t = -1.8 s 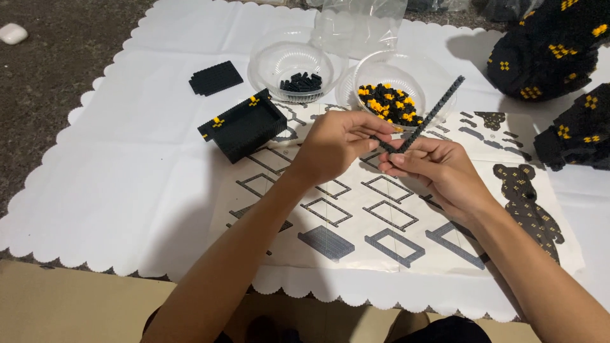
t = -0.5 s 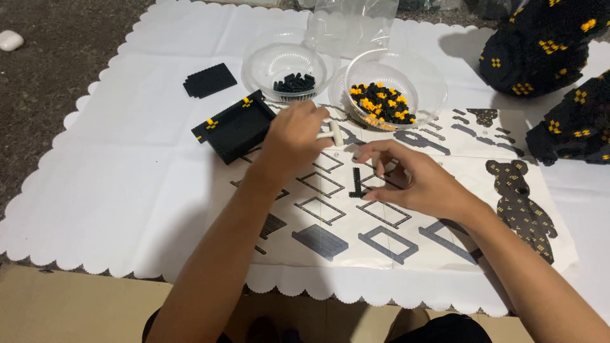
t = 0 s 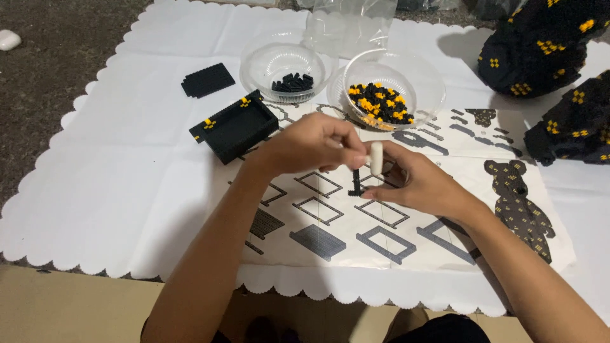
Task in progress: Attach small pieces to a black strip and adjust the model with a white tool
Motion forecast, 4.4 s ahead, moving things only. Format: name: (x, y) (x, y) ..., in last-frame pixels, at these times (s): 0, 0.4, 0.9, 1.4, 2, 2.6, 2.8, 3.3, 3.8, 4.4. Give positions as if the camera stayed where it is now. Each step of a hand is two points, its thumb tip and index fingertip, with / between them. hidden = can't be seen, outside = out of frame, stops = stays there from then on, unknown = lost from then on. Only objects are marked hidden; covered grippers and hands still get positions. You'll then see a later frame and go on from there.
small white mallet: (374, 157) (366, 162) (376, 157) (362, 169) (375, 158) (373, 158) (366, 166) (374, 158) (361, 164) (361, 174)
left hand: (363, 161)/(356, 165) (356, 164)/(359, 168) (370, 159)/(366, 162) (352, 168)/(353, 170) (369, 163)/(366, 164) (362, 163)/(362, 166) (354, 170)/(357, 170) (368, 161)/(368, 161) (351, 168)/(353, 166) (354, 178)/(355, 175)

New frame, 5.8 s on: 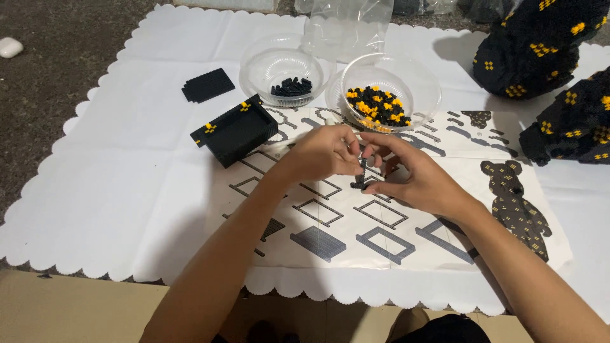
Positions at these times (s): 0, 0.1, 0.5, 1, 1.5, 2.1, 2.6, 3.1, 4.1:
left hand: (356, 169)/(355, 157) (356, 170)/(355, 157) (357, 172)/(356, 156) (357, 173)/(360, 160) (358, 167)/(358, 158) (362, 171)/(360, 160) (364, 169)/(366, 158) (308, 123)/(293, 112) (298, 112)/(305, 98)
right hand: (369, 193)/(363, 134) (369, 192)/(363, 134) (369, 193)/(363, 135) (370, 182)/(363, 133) (372, 182)/(364, 134) (377, 169)/(368, 134) (367, 173)/(363, 151) (366, 174)/(363, 152) (366, 176)/(363, 161)

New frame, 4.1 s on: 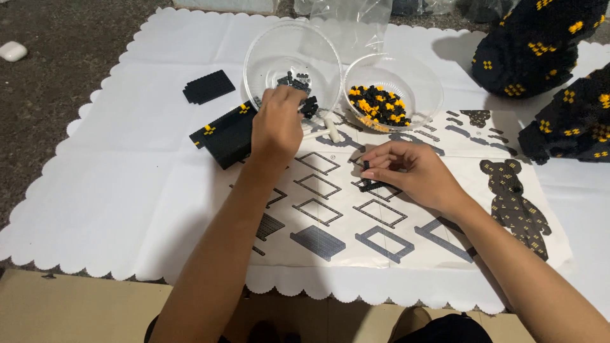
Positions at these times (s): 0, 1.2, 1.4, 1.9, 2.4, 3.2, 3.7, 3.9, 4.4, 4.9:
left hand: (297, 113)/(304, 99) (368, 157)/(369, 148) (367, 156)/(369, 150) (367, 155)/(368, 148) (363, 156)/(366, 151) (362, 157)/(366, 153) (363, 156)/(367, 152) (364, 157)/(367, 152) (363, 156)/(366, 155) (324, 132)/(319, 129)
right hand: (364, 176)/(361, 161) (363, 183)/(368, 137) (364, 183)/(369, 137) (362, 183)/(368, 135) (362, 184)/(368, 136) (361, 187)/(366, 138) (363, 186)/(367, 138) (363, 185)/(367, 137) (361, 185)/(365, 142) (357, 204)/(351, 154)

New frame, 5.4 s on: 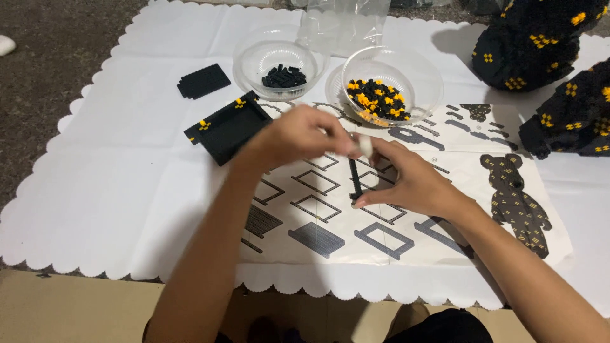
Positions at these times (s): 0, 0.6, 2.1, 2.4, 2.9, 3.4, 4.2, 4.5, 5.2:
black L-shaped brick strip: (356, 181) (356, 180) (357, 181) (357, 178) (359, 180) (360, 184) (372, 153) stops
small white mallet: (363, 146) (368, 154) (358, 157) (362, 144) (360, 155) (363, 173) (281, 142) stops
left hand: (353, 146)/(346, 150) (361, 159)/(354, 160) (348, 158)/(346, 160) (355, 149)/(355, 147) (349, 154)/(349, 154) (353, 171)/(355, 170) (356, 139)/(357, 135) (366, 154)/(368, 149) (364, 154)/(365, 151)
right hand: (355, 205)/(355, 147) (346, 207)/(351, 132) (349, 204)/(354, 136) (347, 203)/(354, 134) (349, 205)/(356, 132) (355, 201)/(362, 125) (372, 170)/(374, 114) (381, 156)/(389, 113) (381, 154)/(385, 121)

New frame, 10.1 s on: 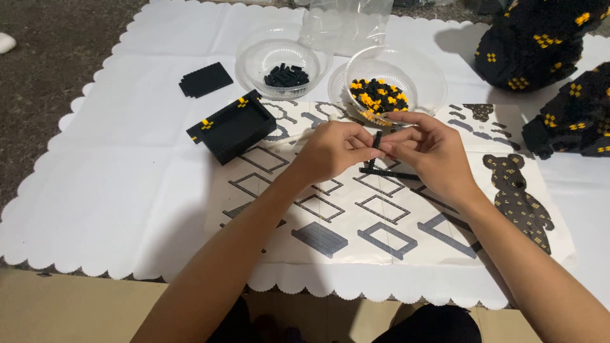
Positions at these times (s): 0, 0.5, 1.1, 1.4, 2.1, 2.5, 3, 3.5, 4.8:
black L-shaped brick strip: (373, 160) (375, 156) (375, 155) (377, 153) (394, 140) (382, 155) (403, 140) (414, 131) (384, 107)
clear plastic bowl of black bricks: (283, 63) (283, 63) (290, 64) (281, 68) (293, 68) (294, 68) (293, 70) stops
left hand: (372, 155)/(369, 148) (321, 92)/(319, 84) (306, 118)/(298, 108) (309, 90)/(301, 85) (315, 108)/(313, 111) (305, 106)/(315, 99) (307, 116)/(318, 109) (309, 98)/(316, 96) (380, 177)/(409, 155)
right hand: (385, 151)/(386, 119) (390, 153)/(396, 109) (390, 152)/(392, 112) (389, 149)/(393, 110) (420, 126)/(413, 103) (404, 140)/(394, 122) (430, 121)/(419, 105) (435, 114)/(429, 96) (432, 107)/(443, 112)

